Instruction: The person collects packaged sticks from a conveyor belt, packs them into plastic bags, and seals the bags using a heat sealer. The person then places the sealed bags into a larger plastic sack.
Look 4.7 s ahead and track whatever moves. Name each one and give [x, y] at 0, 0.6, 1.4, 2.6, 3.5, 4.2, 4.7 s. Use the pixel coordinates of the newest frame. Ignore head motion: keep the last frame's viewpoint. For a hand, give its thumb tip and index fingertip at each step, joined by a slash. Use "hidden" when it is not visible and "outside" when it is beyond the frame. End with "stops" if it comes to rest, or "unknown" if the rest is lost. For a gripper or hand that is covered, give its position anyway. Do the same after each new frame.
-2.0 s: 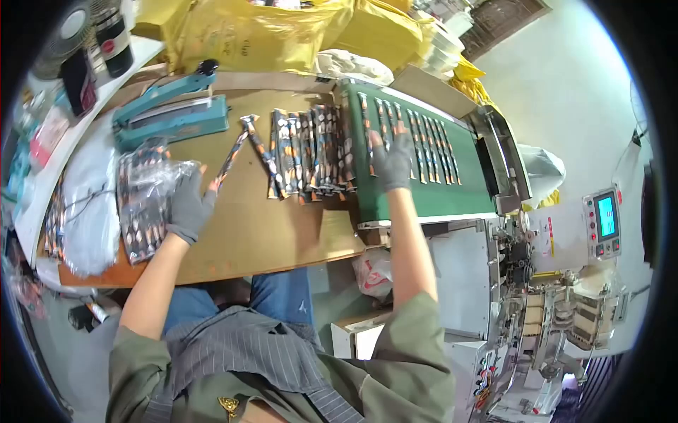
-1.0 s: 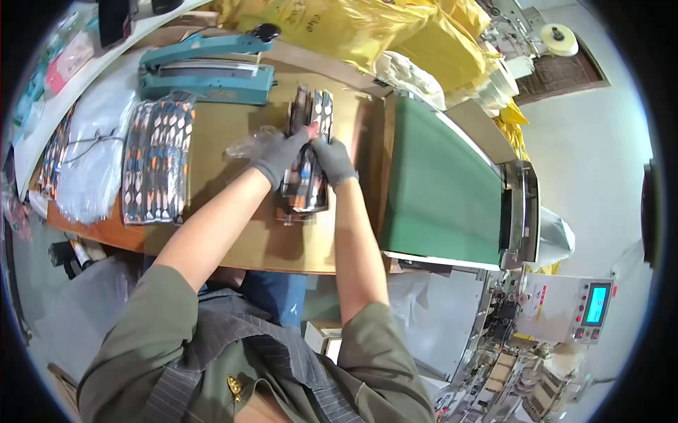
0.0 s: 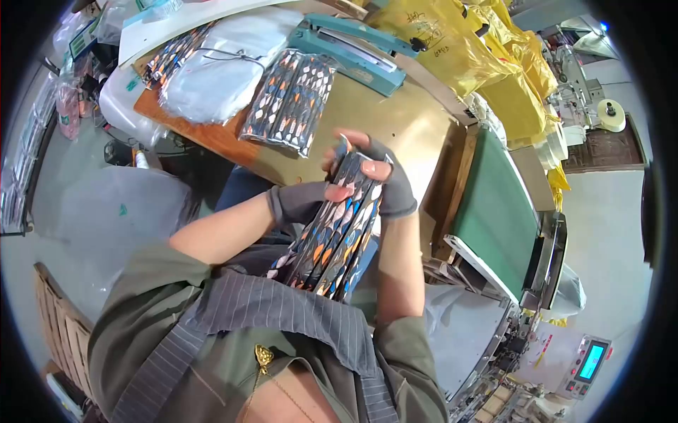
teal heat sealer: [352, 53] [352, 53] [352, 53] [354, 33] [344, 44] [353, 52] [353, 52]
large translucent plastic sack: [122, 217] [122, 217] [122, 217] [122, 217] [122, 217] [121, 228] [150, 229]
sealed bag of patterned sticks: [290, 102] [290, 102] [290, 102] [290, 102] [286, 94] [121, 158] [157, 226]
bundle of patterned packaged sticks: [334, 224] [329, 221] [409, 132] [341, 104] [339, 92] [116, 144] [154, 225]
small clear plastic bag: [337, 164] [337, 199] [411, 130] [343, 102] [339, 91] [116, 144] [154, 225]
left hand: [349, 188]/[363, 192] [316, 245]/[284, 236] [405, 95]/[394, 87] [362, 70]/[353, 77] [287, 84]/[266, 73] [84, 200]/[69, 193] [84, 281]/[90, 275]
right hand: [368, 168]/[343, 136] [353, 229]/[338, 216] [473, 142]/[473, 141] [409, 4]/[419, 14] [400, 51]/[406, 56] [136, 145]/[134, 120] [164, 217]/[148, 208]

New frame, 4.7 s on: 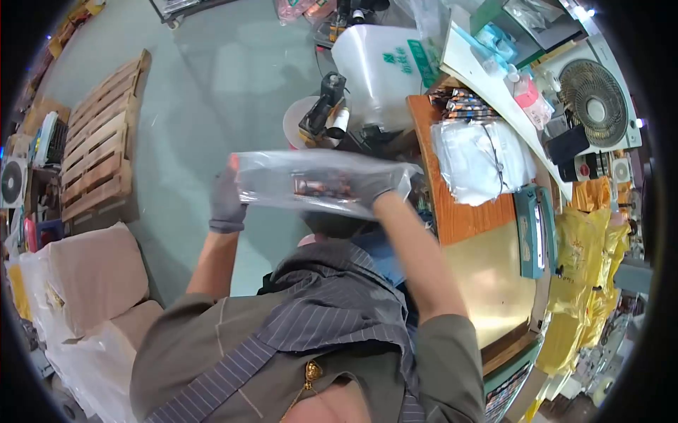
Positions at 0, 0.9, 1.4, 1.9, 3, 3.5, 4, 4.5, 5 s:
large translucent plastic sack: [312, 182] [364, 147] stops
sealed bag of patterned sticks: [323, 188] [385, 227] hidden hidden hidden hidden hidden hidden hidden
bundle of patterned packaged sticks: [323, 186] [390, 225] hidden hidden hidden hidden hidden hidden hidden
small clear plastic bag: [323, 186] [390, 225] hidden hidden hidden hidden hidden hidden hidden
bundle of patterned packaged sticks: hidden [505, 335] [505, 335] [505, 335] [505, 335] [505, 327] [503, 311] [504, 325] [493, 308]
small clear plastic bag: hidden hidden hidden [504, 313] [502, 234] [513, 251] [524, 267] [521, 271] [518, 271]
left hand: [235, 157]/[248, 161] [391, 84]/[388, 77] [505, 193]/[494, 192] [514, 300]/[503, 306] [497, 261]/[500, 251] [496, 289]/[506, 273] [507, 308]/[519, 290] [506, 307]/[519, 291] [524, 306]/[515, 295]
right hand: [342, 195]/[337, 172] [475, 292]/[491, 292] [466, 314]/[479, 316] [495, 321]/[492, 322] outside [513, 333]/[520, 348] [526, 377]/[524, 385] [512, 363]/[519, 369] [516, 306]/[511, 304]

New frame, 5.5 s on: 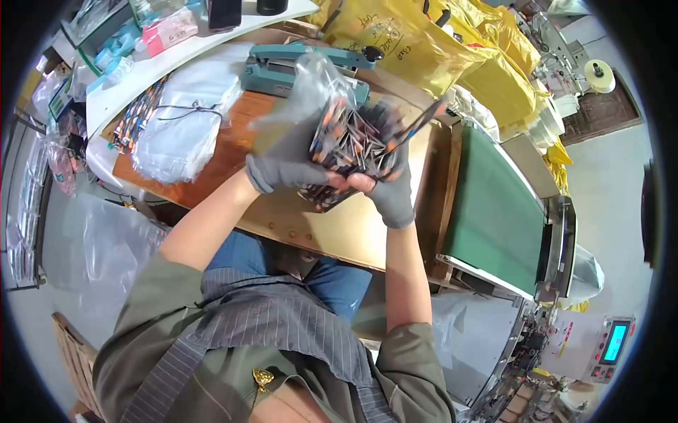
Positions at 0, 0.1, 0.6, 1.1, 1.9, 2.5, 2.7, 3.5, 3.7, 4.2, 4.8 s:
bundle of patterned packaged sticks: [352, 146] [347, 159] [293, 284] [285, 279] [356, 171] [328, 209] [312, 189] [284, 113] [289, 111] [278, 120] [259, 153]
small clear plastic bag: [309, 90] [312, 109] [270, 226] [288, 244] [355, 180] [329, 217] [315, 185] [283, 109] [288, 107] [277, 117] [259, 153]
left hand: [349, 184]/[353, 115] [340, 195]/[346, 137] [278, 220]/[301, 205] [271, 274]/[258, 267] [334, 120]/[328, 128] [385, 147]/[387, 146] [349, 143]/[361, 112] [298, 87]/[292, 94] [290, 100]/[291, 100] [274, 115]/[276, 118] [182, 135]/[184, 145]
right hand: [353, 175]/[392, 113] [330, 181]/[374, 117] [303, 225]/[284, 211] [317, 257]/[301, 238] [432, 148]/[427, 146] [396, 183]/[422, 181] [390, 121]/[395, 140] [355, 57]/[362, 61] [358, 58]/[364, 65] [348, 128]/[369, 119] [339, 227]/[356, 213]

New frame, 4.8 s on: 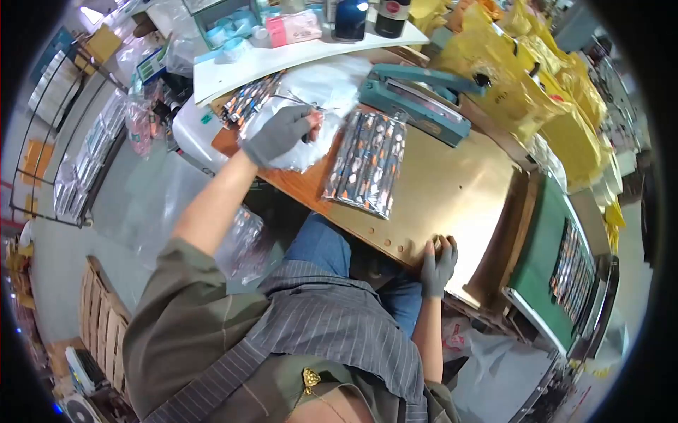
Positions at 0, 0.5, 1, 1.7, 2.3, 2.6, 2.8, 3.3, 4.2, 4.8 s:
bundle of patterned packaged sticks: [572, 273] [572, 273] [572, 273] [572, 273] [572, 273] [572, 273] [572, 273] [572, 273] [572, 273] [539, 211]
small clear plastic bag: hidden [406, 220] [402, 152] [392, 136] [402, 131] [406, 140] [399, 140] [403, 141] [403, 146] [447, 153]
left hand: [319, 124]/[316, 135] [399, 196]/[420, 211] [433, 189]/[425, 169] [405, 163]/[400, 143] [408, 162]/[404, 140] [414, 167]/[407, 147] [410, 169]/[397, 158] [404, 165]/[396, 149] [414, 172]/[404, 163] [478, 180]/[462, 171]
right hand: [430, 244]/[445, 235] [422, 221]/[422, 223] [432, 257]/[460, 246] [427, 253]/[457, 242] [425, 256]/[456, 244] [427, 256]/[456, 244] [427, 254]/[456, 243] [431, 253]/[459, 244] [571, 259]/[583, 270] [527, 220]/[538, 209]

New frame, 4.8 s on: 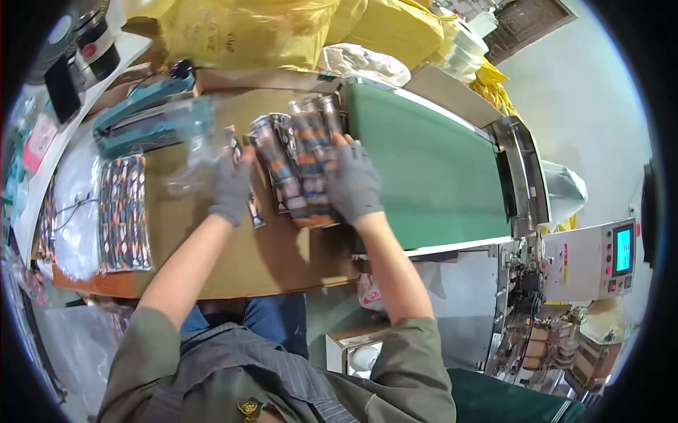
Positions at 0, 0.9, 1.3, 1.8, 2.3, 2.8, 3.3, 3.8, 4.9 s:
bundle of patterned packaged sticks: [297, 164] [174, 202] [186, 341] [210, 366] [202, 350] [189, 245] [125, 305] [155, 227] [145, 180]
small clear plastic bag: [196, 153] [111, 171] [142, 232] [203, 309] [191, 348] [184, 251] [117, 310] [153, 223] [145, 178]
left hand: [245, 156]/[232, 154] [158, 263]/[147, 171] [156, 336]/[189, 315] [157, 343]/[160, 330] [204, 369]/[191, 360] [119, 228]/[125, 226] [77, 280]/[97, 256] [145, 195]/[155, 184] [111, 207]/[92, 194]
right hand: [332, 162]/[344, 136] [148, 251]/[168, 162] [138, 315]/[133, 278] [191, 288]/[175, 269] [226, 341]/[231, 333] [254, 205]/[259, 197] [125, 285]/[131, 237] [165, 83]/[190, 82] [182, 81]/[193, 77]

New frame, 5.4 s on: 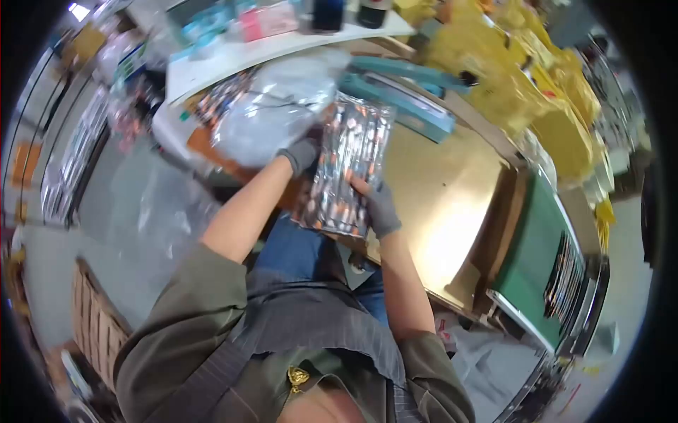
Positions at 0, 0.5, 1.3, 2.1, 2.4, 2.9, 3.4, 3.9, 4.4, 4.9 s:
large translucent plastic sack: [175, 217] [171, 233] [181, 240] hidden hidden hidden hidden [158, 226] stops
bundle of patterned packaged sticks: [316, 174] [138, 225] [153, 247] hidden hidden hidden hidden hidden hidden hidden
small clear plastic bag: [316, 174] [138, 225] [153, 247] hidden hidden hidden hidden hidden hidden hidden
bundle of patterned packaged sticks: [347, 167] [179, 194] [162, 239] hidden hidden hidden hidden hidden hidden hidden
small clear plastic bag: [347, 165] [180, 194] [162, 238] hidden hidden hidden hidden hidden hidden hidden
small clear plastic bag: hidden hidden hidden hidden hidden hidden hidden hidden [353, 160] [417, 227]
left hand: [333, 151]/[333, 148] [127, 229]/[124, 231] [104, 262]/[113, 262] [388, 311]/[397, 297] [412, 332]/[421, 323] [407, 334]/[415, 328] [402, 314]/[412, 309] [265, 109]/[261, 101] [343, 178]/[344, 191] [411, 210]/[426, 194]
right hand: [361, 183]/[361, 175] [190, 191]/[192, 187] [190, 224]/[175, 197] [418, 319]/[449, 310] [404, 322]/[436, 312] [396, 312]/[431, 300] [389, 297]/[421, 284] [385, 253]/[410, 236] [390, 242]/[401, 227] [446, 242]/[461, 226]

